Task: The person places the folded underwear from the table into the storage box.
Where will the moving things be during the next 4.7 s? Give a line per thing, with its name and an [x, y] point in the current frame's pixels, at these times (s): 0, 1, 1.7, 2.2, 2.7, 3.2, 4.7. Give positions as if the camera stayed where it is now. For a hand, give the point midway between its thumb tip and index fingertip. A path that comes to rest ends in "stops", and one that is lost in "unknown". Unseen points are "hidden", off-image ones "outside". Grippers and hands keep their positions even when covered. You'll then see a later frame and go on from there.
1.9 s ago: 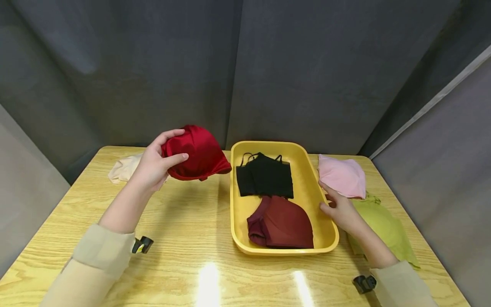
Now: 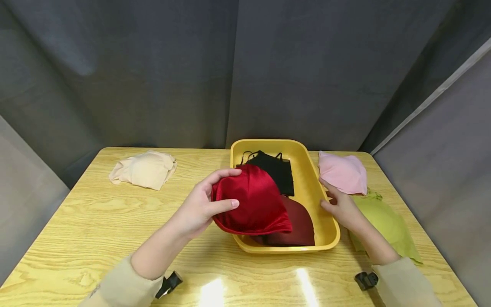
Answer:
red satin bra: [250, 201] [281, 215] [285, 217] [285, 218] stops
left hand: [248, 187] [279, 202] [285, 204] [285, 206] [284, 210] [286, 214] [266, 206]

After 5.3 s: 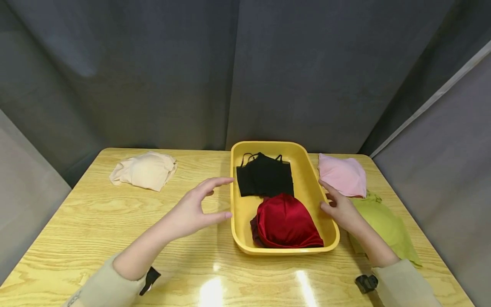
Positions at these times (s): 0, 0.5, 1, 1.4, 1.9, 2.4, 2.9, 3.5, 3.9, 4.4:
left hand: [240, 196] [215, 179] [195, 168] [179, 159] [163, 152] [151, 147] [140, 147] [136, 151] [140, 157] [145, 161]

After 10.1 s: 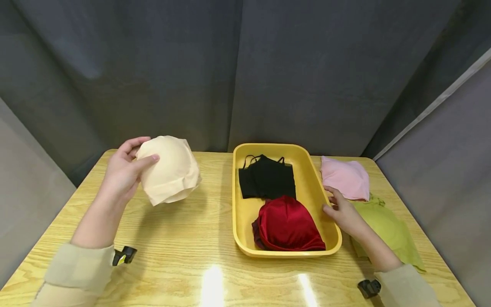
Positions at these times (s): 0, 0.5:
cream folded bra: [168, 170] [181, 166]

